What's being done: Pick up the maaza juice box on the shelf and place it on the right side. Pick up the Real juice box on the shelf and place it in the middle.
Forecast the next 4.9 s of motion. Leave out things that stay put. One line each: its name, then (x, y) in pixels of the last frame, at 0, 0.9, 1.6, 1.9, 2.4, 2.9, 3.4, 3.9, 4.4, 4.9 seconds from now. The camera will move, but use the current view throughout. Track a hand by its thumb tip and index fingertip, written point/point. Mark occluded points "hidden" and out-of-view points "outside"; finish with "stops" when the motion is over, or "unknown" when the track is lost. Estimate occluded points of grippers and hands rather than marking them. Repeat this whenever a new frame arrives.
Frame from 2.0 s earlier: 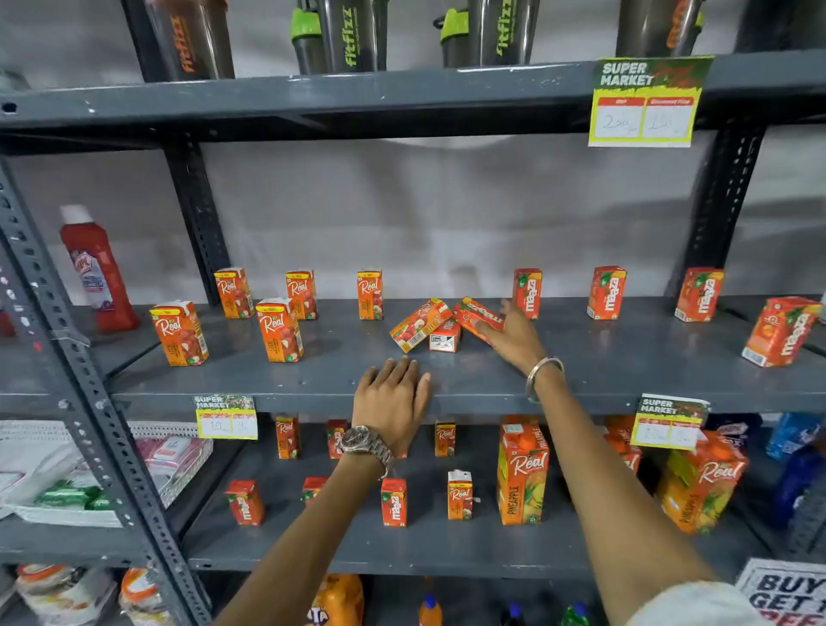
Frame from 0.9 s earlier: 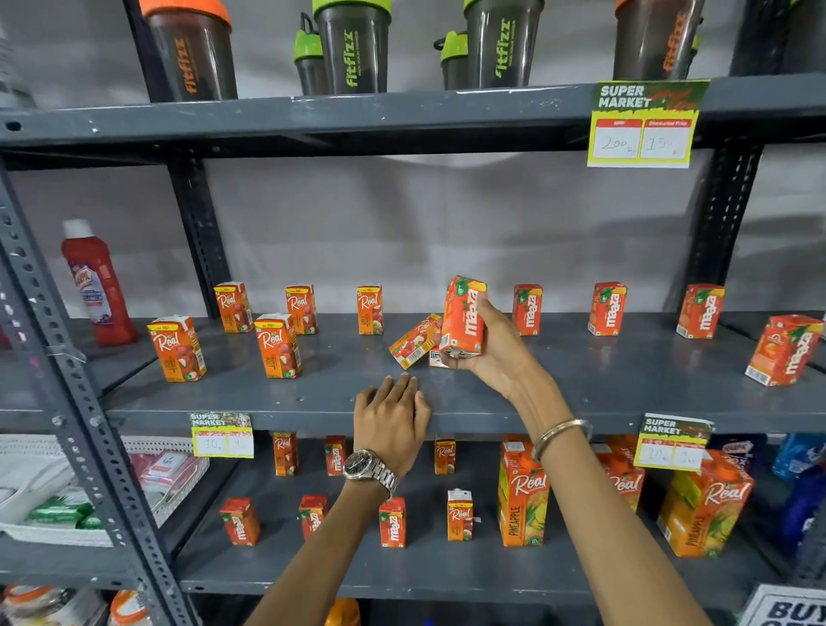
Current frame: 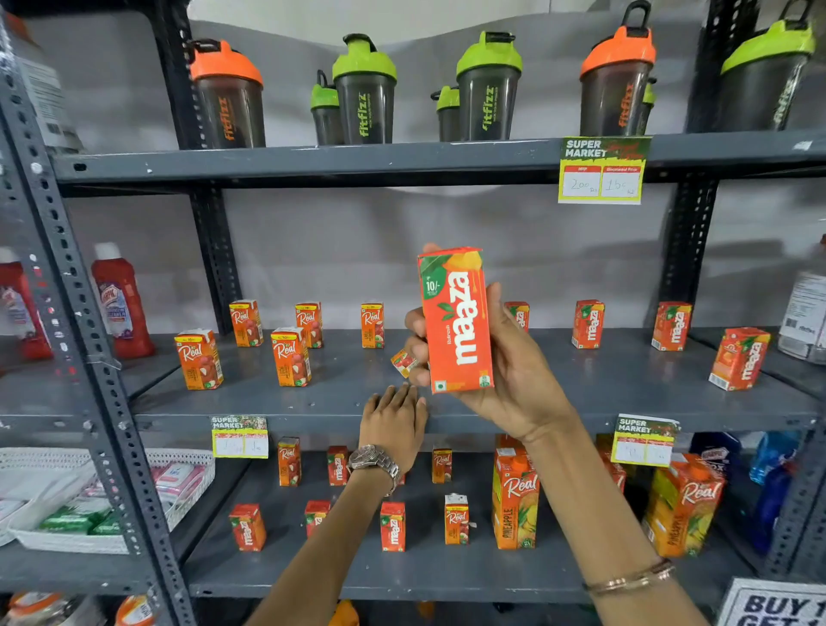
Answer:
red-orange Maaza juice box: (456, 320) (611, 355) (634, 354) stops
orange Real apple juice box: (403, 361) (403, 361) (403, 361) (403, 361) (403, 361) (415, 351) (396, 340) (381, 331) (373, 346) (366, 346)
left hand: (417, 401)/(412, 401) (452, 404)/(442, 402) (449, 405)/(440, 400) (450, 405)/(440, 401) (387, 400)/(383, 398) (362, 402)/(365, 400) (362, 403)/(363, 399) (361, 406)/(360, 409) (361, 405)/(362, 405) (372, 407)/(364, 391)
right hand: (478, 291)/(417, 293) (613, 344)/(610, 336) (639, 348)/(637, 337) (645, 368)/(661, 342) (455, 340)/(462, 354) (412, 336)/(443, 354) (387, 319)/(402, 319) (434, 296)/(378, 284) (378, 327)/(367, 308) (365, 342)/(368, 326)

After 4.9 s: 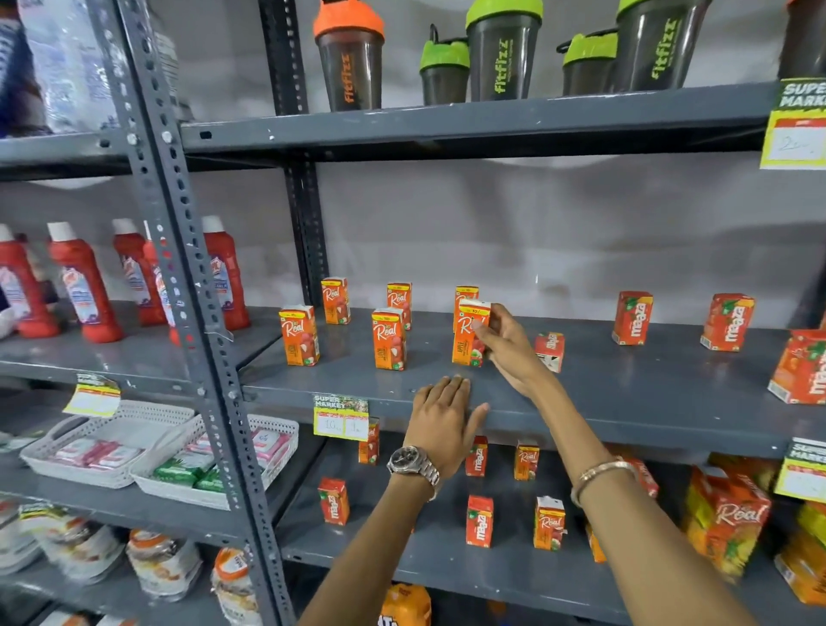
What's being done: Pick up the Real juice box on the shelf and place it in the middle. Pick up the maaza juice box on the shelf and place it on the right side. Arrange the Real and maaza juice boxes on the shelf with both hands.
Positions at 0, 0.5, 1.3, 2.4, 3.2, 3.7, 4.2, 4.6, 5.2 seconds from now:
red-orange Maaza juice box: (550, 351) (550, 351) (544, 350) (723, 307) (728, 365) (683, 359) stops
left hand: (484, 401)/(467, 381) (490, 410)/(465, 385) (483, 399)/(465, 387) (572, 411)/(543, 392) (605, 411)/(574, 393) (606, 411)/(574, 393) (604, 419)/(573, 393) (461, 363)/(441, 354) (407, 361)/(367, 351)
right hand: (471, 328)/(473, 312) (461, 333)/(467, 314) (538, 336)/(568, 353) (776, 274)/(678, 278) (757, 351)/(717, 325) (694, 354)/(685, 333) (692, 372)/(720, 346) (545, 365)/(559, 356) (437, 355)/(491, 347)

